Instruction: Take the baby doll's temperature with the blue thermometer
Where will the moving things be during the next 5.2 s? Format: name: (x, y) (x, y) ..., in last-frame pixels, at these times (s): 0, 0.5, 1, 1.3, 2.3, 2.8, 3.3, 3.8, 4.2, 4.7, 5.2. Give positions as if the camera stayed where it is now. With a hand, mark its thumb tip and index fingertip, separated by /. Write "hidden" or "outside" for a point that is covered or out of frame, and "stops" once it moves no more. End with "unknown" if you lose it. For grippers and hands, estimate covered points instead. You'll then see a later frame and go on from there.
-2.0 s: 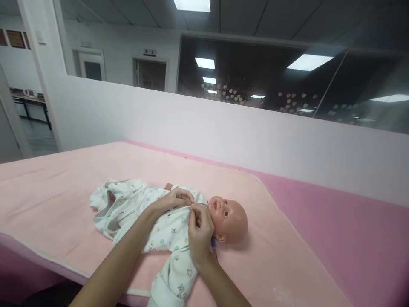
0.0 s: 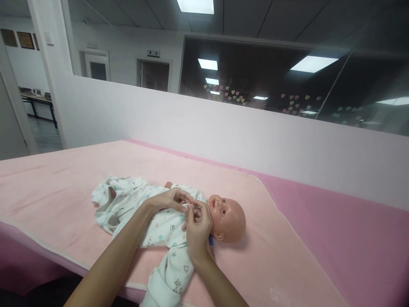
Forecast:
left hand: (188, 210)/(194, 203) (187, 207)/(195, 200) (187, 207)/(191, 199) (188, 206)/(191, 200) (188, 207)/(194, 202) (191, 204)/(194, 202) (191, 203)/(193, 204) (191, 203)/(193, 204) (191, 202)/(194, 202) (190, 202)/(193, 202) (189, 187)/(189, 195)
right hand: (191, 205)/(191, 203) (191, 209)/(191, 200) (192, 208)/(193, 201) (191, 207)/(195, 201) (194, 207)/(192, 202) (192, 211)/(192, 206) (192, 209)/(191, 205) (194, 209)/(190, 209) (193, 211)/(189, 209) (193, 208)/(189, 209) (175, 211)/(169, 205)

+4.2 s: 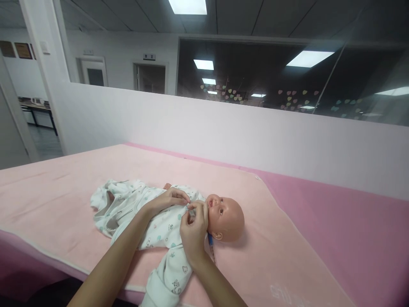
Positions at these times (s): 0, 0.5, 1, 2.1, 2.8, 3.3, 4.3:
left hand: (188, 203)/(192, 202) (188, 202)/(191, 203) (187, 188)/(187, 196) (169, 215)/(174, 207) (168, 215)/(172, 208) (166, 211)/(170, 206) (161, 212)/(168, 206)
right hand: (191, 212)/(187, 210) (190, 208)/(186, 209) (172, 212)/(167, 206) (177, 208)/(170, 207) (177, 208)/(175, 201) (175, 208)/(172, 205) (166, 214)/(166, 209)

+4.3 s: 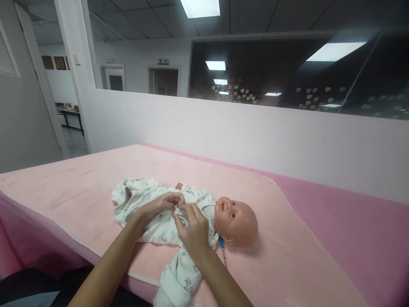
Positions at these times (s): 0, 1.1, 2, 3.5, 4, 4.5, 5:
left hand: (174, 212)/(180, 206) (183, 209)/(183, 208) (178, 201)/(180, 201) (163, 216)/(168, 204) (163, 214)/(167, 201) (161, 213)/(163, 197) (161, 214)/(163, 198)
right hand: (178, 213)/(179, 208) (180, 215)/(177, 209) (180, 215)/(174, 207) (174, 211)/(170, 213) (175, 212)/(170, 212) (176, 213)/(170, 212) (165, 216)/(168, 215)

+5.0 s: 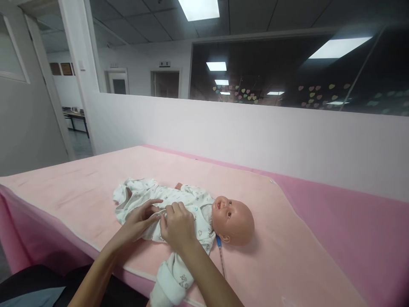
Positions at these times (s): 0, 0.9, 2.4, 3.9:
left hand: (160, 213)/(162, 198) (160, 213)/(163, 204) (161, 216)/(163, 210) (159, 208)/(164, 202)

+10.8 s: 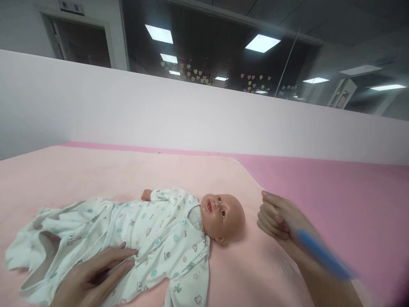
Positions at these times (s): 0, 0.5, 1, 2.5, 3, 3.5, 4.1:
blue-tipped thermometer: (300, 239) (250, 233) (250, 258) (219, 254) stops
white patterned baby onesie: (131, 239) (131, 239) (131, 239) (138, 254) stops
right hand: (262, 190)/(286, 219) (274, 208)/(296, 238) (260, 266)/(273, 292) (183, 222)/(176, 217) stops

